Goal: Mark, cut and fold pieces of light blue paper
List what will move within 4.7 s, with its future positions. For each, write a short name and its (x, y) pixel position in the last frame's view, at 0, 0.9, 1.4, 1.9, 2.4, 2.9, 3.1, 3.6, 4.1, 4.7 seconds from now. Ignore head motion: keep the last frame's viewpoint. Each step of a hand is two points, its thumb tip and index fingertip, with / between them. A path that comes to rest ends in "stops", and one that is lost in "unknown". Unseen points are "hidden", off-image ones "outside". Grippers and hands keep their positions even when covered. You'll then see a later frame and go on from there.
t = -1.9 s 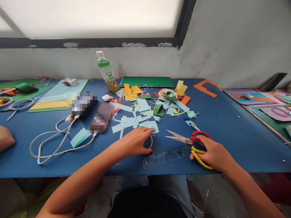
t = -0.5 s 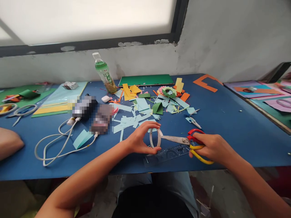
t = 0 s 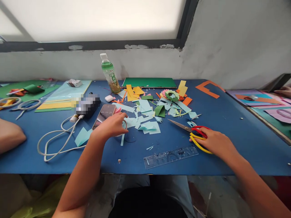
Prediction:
small folded light blue paper piece: hidden hidden (145, 128) (147, 126) (156, 126) (153, 124) (153, 123) (152, 123) (153, 123) (146, 131)
left hand: (128, 129)/(129, 119) (151, 125)/(151, 124) (142, 132)/(147, 128) (148, 131)/(148, 125) (154, 135)/(156, 124) (153, 125)/(154, 121) (153, 124)/(153, 118) (153, 126)/(153, 118) (153, 126)/(154, 119) (153, 124)/(153, 120)
right hand: (191, 136)/(197, 132) (150, 123)/(151, 123) (152, 129)/(156, 129) (151, 131)/(155, 125) (155, 125)/(159, 118) (153, 128)/(160, 119) (155, 126)/(160, 119) (154, 126)/(159, 119) (155, 123)/(160, 118) (158, 120)/(157, 125)

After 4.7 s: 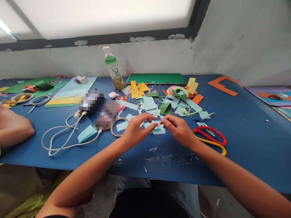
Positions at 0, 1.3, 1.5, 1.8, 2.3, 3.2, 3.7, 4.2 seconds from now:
red and yellow scissors: (198, 134) (203, 123) (189, 121) (168, 121) (165, 127) (165, 129) (165, 129) (164, 126)
left hand: (157, 124)/(157, 119) (141, 111)/(137, 109) (139, 110)/(133, 110) (134, 110)/(126, 112) (140, 114)/(130, 118) (140, 115)/(129, 121) (141, 114)/(129, 121) (141, 114)/(131, 118)
right hand: (163, 120)/(161, 126) (202, 132)/(206, 127) (180, 130)/(187, 121) (161, 133)/(168, 120) (161, 139)/(168, 127) (157, 136)/(167, 130) (160, 132)/(168, 129) (161, 129)/(170, 127)

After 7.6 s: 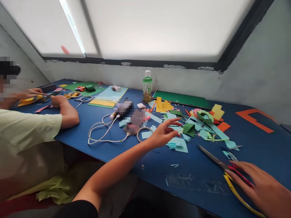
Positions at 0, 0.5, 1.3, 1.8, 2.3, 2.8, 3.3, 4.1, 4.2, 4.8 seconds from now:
small folded light blue paper piece: (171, 146) (171, 146) (171, 146) (177, 145) (181, 140) (184, 139) stops
left hand: (179, 132)/(181, 119) (180, 133)/(183, 123) (171, 142)/(182, 131) (172, 147)/(186, 137) (184, 136)/(177, 118) (186, 141)/(184, 123) (190, 139)/(184, 126) (189, 138)/(186, 130) (189, 137)/(186, 130) (188, 139)/(186, 133)
right hand: (228, 174)/(228, 167) (187, 138)/(185, 140) (185, 143)/(187, 140) (183, 142)/(186, 138) (184, 146)/(194, 136) (189, 142)/(197, 137) (193, 140)/(199, 136) (193, 139)/(193, 142) (193, 139)/(193, 142) (192, 139)/(192, 144)

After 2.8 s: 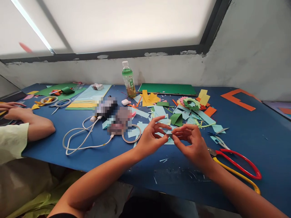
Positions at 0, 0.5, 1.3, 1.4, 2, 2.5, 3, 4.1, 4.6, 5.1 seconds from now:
small folded light blue paper piece: (169, 134) (172, 133) (171, 132) (171, 132) (171, 132) (171, 132) (169, 133) (164, 131) (164, 128) (162, 127)
left hand: (169, 136)/(166, 117) (173, 134)/(167, 120) (172, 133)/(169, 124) (172, 132)/(168, 124) (171, 134)/(169, 128) (171, 134)/(168, 128) (168, 133)/(169, 126) (163, 132)/(168, 131) (161, 130)/(166, 129) (160, 127)/(162, 126)
right hand: (173, 137)/(179, 131) (176, 135)/(182, 129) (176, 133)/(177, 136) (176, 133)/(177, 136) (175, 134)/(176, 139) (175, 134)/(176, 139) (173, 135)/(172, 137) (169, 141)/(165, 130) (167, 145)/(165, 127) (166, 147)/(164, 128)

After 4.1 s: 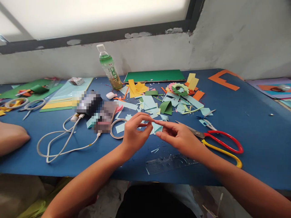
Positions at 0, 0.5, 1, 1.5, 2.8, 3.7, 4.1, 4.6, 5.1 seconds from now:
small folded light blue paper piece: (152, 122) (152, 120) (150, 119) (152, 120) (150, 120) (159, 130) (159, 125) (160, 127) (164, 128)
left hand: (150, 124)/(155, 122) (148, 122)/(152, 121) (147, 120)/(148, 118) (151, 120)/(149, 117) (147, 120)/(150, 118) (158, 131)/(158, 129) (157, 126)/(158, 126) (158, 128)/(160, 129) (157, 130)/(161, 132)
right hand: (156, 133)/(152, 122) (154, 138)/(153, 118) (154, 139)/(151, 120) (158, 134)/(153, 121) (159, 128)/(157, 121) (159, 131)/(160, 130) (158, 128)/(158, 127) (160, 127)/(160, 129) (162, 123)/(163, 127)

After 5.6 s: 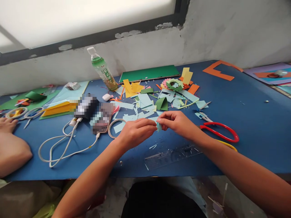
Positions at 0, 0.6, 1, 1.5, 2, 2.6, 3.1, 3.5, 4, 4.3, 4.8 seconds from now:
small folded light blue paper piece: (158, 125) (159, 124) (156, 122) (156, 121) (155, 120) (153, 121) (151, 124) (149, 125) (151, 126) (152, 124) (146, 118)
left hand: (153, 129)/(156, 130) (154, 131)/(157, 133) (154, 127)/(158, 127) (154, 124)/(152, 115) (154, 122)/(152, 115) (155, 125)/(151, 115) (151, 124)/(149, 114) (147, 122)/(149, 117) (147, 127)/(149, 122) (149, 123)/(152, 120) (146, 120)/(147, 117)
right hand: (156, 120)/(158, 124) (158, 119)/(159, 123) (157, 121)/(155, 123) (158, 120)/(154, 122) (157, 120)/(151, 120) (156, 120)/(152, 120) (154, 125)/(150, 124) (154, 131)/(148, 129) (156, 138)/(150, 141) (156, 132)/(154, 130) (195, 126)/(198, 124)

